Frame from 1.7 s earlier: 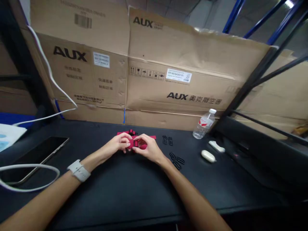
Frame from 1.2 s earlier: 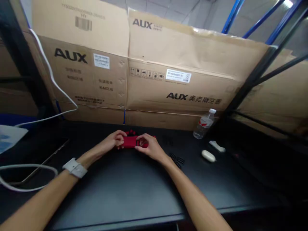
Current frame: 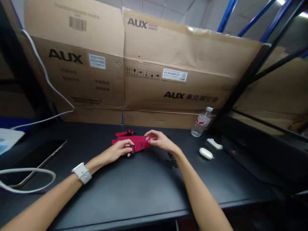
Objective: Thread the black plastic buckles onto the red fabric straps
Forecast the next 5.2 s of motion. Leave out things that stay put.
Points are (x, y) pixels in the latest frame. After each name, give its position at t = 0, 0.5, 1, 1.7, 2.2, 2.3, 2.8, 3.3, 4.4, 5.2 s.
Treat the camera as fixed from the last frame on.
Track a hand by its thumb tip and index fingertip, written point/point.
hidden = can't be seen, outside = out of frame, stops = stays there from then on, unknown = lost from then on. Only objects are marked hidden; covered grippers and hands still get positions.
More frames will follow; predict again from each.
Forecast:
red fabric strap: (140, 146) (136, 147) (135, 153) (135, 150) (132, 144) (132, 144) (130, 145) (131, 147) (133, 142) (146, 130)
black plastic slider buckle: (133, 149) (133, 148) (133, 152) (134, 152) hidden hidden hidden hidden (138, 141) (148, 130)
left hand: (134, 149)/(134, 148) (134, 149)/(131, 149) (134, 155)/(133, 154) (135, 152)/(135, 153) (132, 147)/(128, 148) (133, 147)/(128, 149) (133, 148)/(126, 148) (133, 150)/(126, 149) (129, 139)/(127, 141) (141, 128)/(143, 129)
right hand: (148, 143)/(145, 138) (139, 145)/(139, 142) (134, 152)/(136, 150) (135, 151)/(135, 151) (136, 142)/(139, 140) (134, 143)/(138, 142) (133, 147)/(135, 147) (130, 155)/(128, 146) (139, 147)/(136, 138) (151, 132)/(149, 129)

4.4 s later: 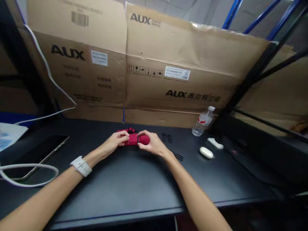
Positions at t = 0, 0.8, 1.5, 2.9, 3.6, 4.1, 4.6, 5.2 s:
red fabric strap: (135, 139) (147, 128) (147, 132) stops
red fabric strap: hidden (145, 135) (145, 135) (145, 135) (132, 136) (128, 141) (135, 142) (135, 145)
black plastic slider buckle: (139, 139) (149, 128) (151, 131) stops
black plastic loop buckle: hidden hidden hidden (162, 145) (147, 137) (142, 136) (139, 140) (135, 144)
left hand: (130, 137)/(128, 139) (142, 127)/(144, 127) (139, 130)/(141, 130) (114, 140)/(118, 138) (121, 130)/(120, 133) (125, 129)/(124, 129) (134, 142)/(137, 139) (135, 144)/(139, 136)
right hand: (140, 144)/(137, 136) (152, 131)/(150, 127) (158, 132)/(157, 131) (162, 147)/(163, 143) (147, 138)/(148, 135) (144, 136)/(144, 133) (140, 140)/(139, 136) (136, 146)/(135, 142)

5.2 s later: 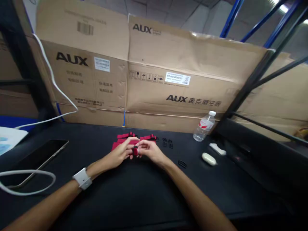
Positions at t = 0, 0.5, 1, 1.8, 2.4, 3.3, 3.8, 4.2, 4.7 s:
red fabric strap: (136, 151) (141, 148) (143, 158) (144, 157) (139, 153) (137, 153) (136, 151) (136, 153) (135, 153)
black plastic loop buckle: (135, 150) (156, 148) (160, 159) (164, 159) hidden hidden hidden hidden hidden
black plastic slider buckle: hidden hidden (163, 145) (153, 142) (135, 149) (135, 151) (136, 151) (135, 151) (137, 150)
left hand: (136, 150)/(139, 142) (131, 146)/(131, 146) (132, 152)/(131, 154) (134, 147)/(134, 149) (135, 148)/(133, 149) (136, 152)/(134, 150) (136, 152)/(134, 149) (135, 153)/(133, 150) (135, 155)/(133, 152)
right hand: (137, 152)/(136, 148) (159, 147)/(156, 145) (166, 148)/(164, 146) (154, 143)/(157, 140) (134, 155)/(135, 148) (137, 151)/(135, 150) (138, 148)/(139, 148) (137, 155)/(136, 147) (136, 155)/(134, 150)

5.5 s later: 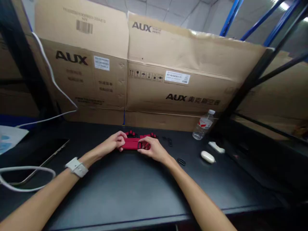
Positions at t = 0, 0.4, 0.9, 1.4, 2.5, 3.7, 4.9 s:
red fabric strap: (133, 144) (138, 148) (139, 149) (144, 148) (138, 150) (137, 152) (136, 148)
black plastic slider buckle: (140, 145) (136, 149) (135, 153) (136, 153) (136, 151) (137, 152) hidden
left hand: (128, 143)/(126, 139) (137, 147)/(138, 144) (137, 154)/(138, 153) (137, 153)/(140, 154) (136, 151)/(133, 154) (138, 152)/(139, 155) (137, 147)/(131, 151)
right hand: (139, 151)/(138, 143) (135, 155)/(134, 146) (143, 153)/(143, 149) (151, 144)/(150, 143) (139, 150)/(139, 150) (139, 153)/(137, 149) (137, 147)/(139, 147)

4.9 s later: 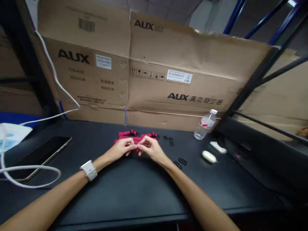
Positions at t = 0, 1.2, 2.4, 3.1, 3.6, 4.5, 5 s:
red fabric strap: (137, 147) (142, 145) (136, 140) (128, 137) (121, 136) (130, 137) (130, 137)
black plastic slider buckle: hidden (139, 145) (139, 140) (134, 138) stops
black plastic loop buckle: hidden hidden hidden hidden hidden (181, 159) (172, 150)
left hand: (138, 145)/(133, 150) (135, 141)/(133, 145) (130, 139)/(128, 140) (125, 135)/(127, 135) (121, 137)/(124, 135) (136, 154)/(138, 148) (127, 146)/(131, 145)
right hand: (138, 146)/(141, 146) (139, 151)/(138, 141) (140, 145)/(139, 139) (135, 142)/(135, 136) (137, 146)/(134, 140) (182, 158)/(181, 153) (175, 155)/(175, 150)

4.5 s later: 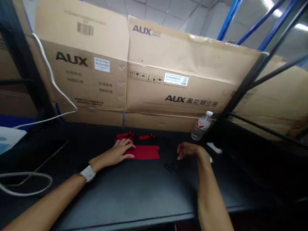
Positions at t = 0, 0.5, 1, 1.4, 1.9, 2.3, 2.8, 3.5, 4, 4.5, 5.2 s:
red fabric strap: (143, 148) (143, 148) (143, 148) (134, 147) (139, 145) (117, 133) (136, 148) (138, 148) (142, 166) (144, 161) (146, 159)
black plastic loop buckle: (179, 160) (170, 151) (147, 147) (146, 147) (149, 146) (147, 144) (137, 144) (136, 145) (151, 167) (151, 161) (155, 157)
black plastic slider buckle: hidden (164, 139) (164, 139) (164, 139) (164, 139) (164, 139) (164, 139) (164, 139) (164, 139) (164, 139) (156, 140)
left hand: (134, 156)/(136, 150) (125, 148)/(129, 147) (118, 145)/(125, 146) (121, 144)/(127, 147) (126, 142)/(127, 146) (112, 123)/(113, 123) (134, 144)/(133, 149) (134, 144)/(136, 144) (132, 164)/(132, 163) (132, 160)/(136, 156) (133, 153)/(138, 146)
right hand: (180, 160)/(179, 154) (173, 157)/(173, 151) (147, 147)/(150, 145) (146, 148)/(149, 146) (148, 147)/(152, 146) (148, 144)/(149, 143) (140, 144)/(139, 143) (139, 147)/(139, 145) (155, 166)/(150, 162) (166, 142)/(166, 142) (155, 142)/(157, 138)

